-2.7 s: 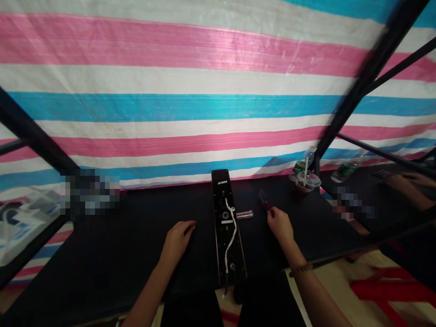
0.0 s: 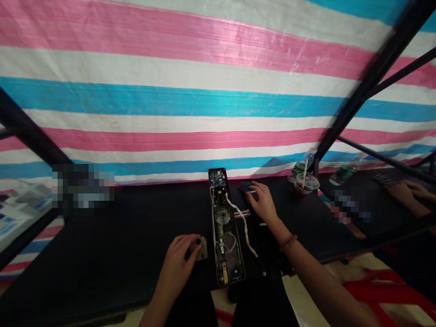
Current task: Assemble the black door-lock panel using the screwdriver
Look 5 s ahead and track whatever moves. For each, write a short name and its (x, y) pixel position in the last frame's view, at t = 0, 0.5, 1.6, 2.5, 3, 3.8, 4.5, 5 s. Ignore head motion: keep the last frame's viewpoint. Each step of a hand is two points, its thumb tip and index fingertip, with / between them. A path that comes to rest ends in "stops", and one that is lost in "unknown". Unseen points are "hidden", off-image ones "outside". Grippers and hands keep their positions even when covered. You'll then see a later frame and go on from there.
white connector cable: (245, 223) (240, 230) (239, 238) (239, 226) (243, 236) (256, 191) (259, 208) (255, 218)
left hand: (200, 246)/(201, 238) (207, 194)/(210, 191) (225, 245)/(215, 228) (223, 245)/(211, 228) (222, 246)/(210, 229) (222, 241)/(211, 226) (222, 241)/(211, 228) (220, 236)/(211, 226)
right hand: (244, 196)/(244, 193) (227, 210)/(226, 207) (216, 188)/(215, 184) (224, 197)/(222, 188) (221, 191)/(221, 189) (224, 185)/(224, 186) (254, 163)/(253, 165) (229, 222)/(230, 213)

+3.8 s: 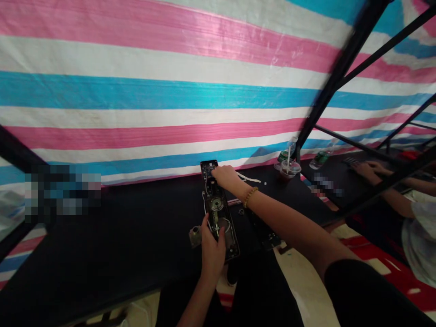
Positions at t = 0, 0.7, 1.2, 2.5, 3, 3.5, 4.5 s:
white connector cable: (247, 179) (250, 193) (248, 203) stops
right hand: (217, 176)/(217, 177) (244, 153)/(243, 155) (224, 209)/(224, 201) (222, 216)/(223, 207) stops

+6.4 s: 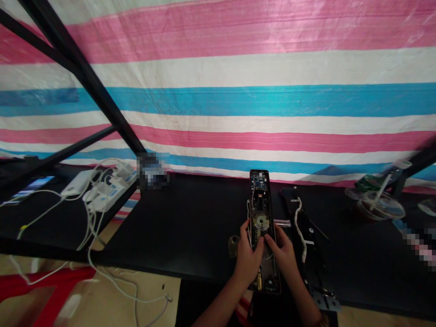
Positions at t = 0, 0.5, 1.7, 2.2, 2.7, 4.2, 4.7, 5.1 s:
small brass-colored metal plate: (234, 246) (234, 246) (234, 246) (234, 246) (234, 246) hidden (235, 247) (259, 225)
left hand: (261, 238)/(252, 221) (260, 238)/(251, 221) (261, 237)/(252, 221) (261, 237)/(251, 221) (262, 237)/(252, 221) (253, 236)/(251, 223) (235, 242)/(236, 237) (252, 221)/(251, 216)
right hand: (266, 235)/(269, 223) (266, 234)/(268, 223) (266, 235)/(268, 224) (266, 235)/(268, 224) (266, 235)/(269, 224) (289, 236)/(285, 235) (260, 221)/(258, 217) (270, 227)/(271, 213)

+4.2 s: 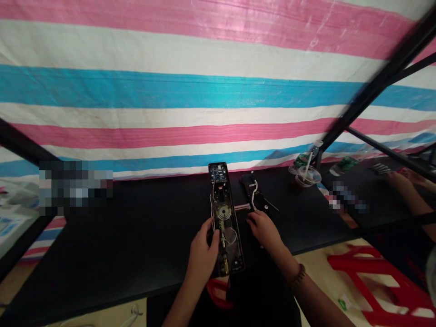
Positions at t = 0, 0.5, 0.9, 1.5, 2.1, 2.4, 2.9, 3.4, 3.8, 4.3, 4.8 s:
small brass-colored metal plate: hidden (201, 246) (220, 219) (225, 216) (225, 221) stops
left hand: (216, 230)/(214, 219) (201, 242)/(202, 236) (213, 217)/(212, 212) (220, 218)/(215, 206) (218, 233)/(212, 221) (219, 233)/(213, 221) (219, 233)/(214, 220) stops
right hand: (249, 219)/(246, 220) (222, 214)/(220, 211) (231, 218)/(230, 204) (255, 199)/(251, 196) (215, 190)/(215, 191) (215, 198)/(213, 199) (216, 200)/(213, 201) stops

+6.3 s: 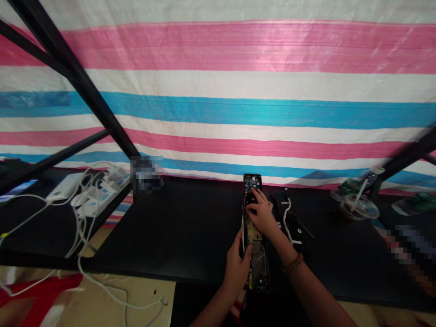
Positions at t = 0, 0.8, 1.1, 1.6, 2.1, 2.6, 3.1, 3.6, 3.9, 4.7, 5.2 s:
left hand: (249, 245)/(245, 229) (249, 244)/(245, 229) (247, 245)/(246, 232) (250, 252)/(256, 250) (251, 248)/(249, 235) (250, 247)/(250, 232) (250, 246)/(248, 230) (249, 245)/(247, 230) (249, 246)/(245, 229) (250, 245)/(243, 227) (252, 246)/(243, 227)
right hand: (249, 210)/(245, 212) (249, 211)/(246, 209) (249, 210)/(247, 204) (246, 207)/(238, 201) (262, 193)/(259, 195) (258, 191)/(255, 195) (259, 191)/(255, 194) (246, 190)/(243, 190) stops

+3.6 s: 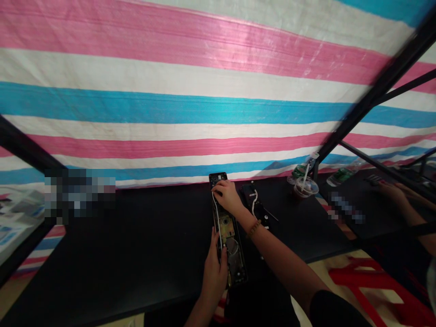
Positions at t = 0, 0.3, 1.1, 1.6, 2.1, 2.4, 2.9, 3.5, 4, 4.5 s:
white connector cable: (254, 206) (254, 206) (254, 206) (254, 206) (254, 206) (268, 233) (259, 215) (246, 220) (262, 281) (262, 281)
left hand: (222, 247)/(219, 231) (222, 247)/(217, 231) (223, 246)/(215, 229) (224, 246)/(214, 229) (224, 246)/(219, 229) (223, 246)/(218, 229) (223, 246)/(219, 230) (223, 247)/(217, 230) (229, 267)/(225, 252) (225, 268)/(220, 253)
right hand: (214, 192)/(211, 192) (214, 192)/(213, 193) (215, 192)/(214, 194) (215, 191)/(214, 194) (214, 192)/(212, 193) (238, 180)/(236, 178) (244, 181)/(241, 178) (238, 189)/(232, 185) (240, 191)/(236, 191) (244, 229)/(242, 223)

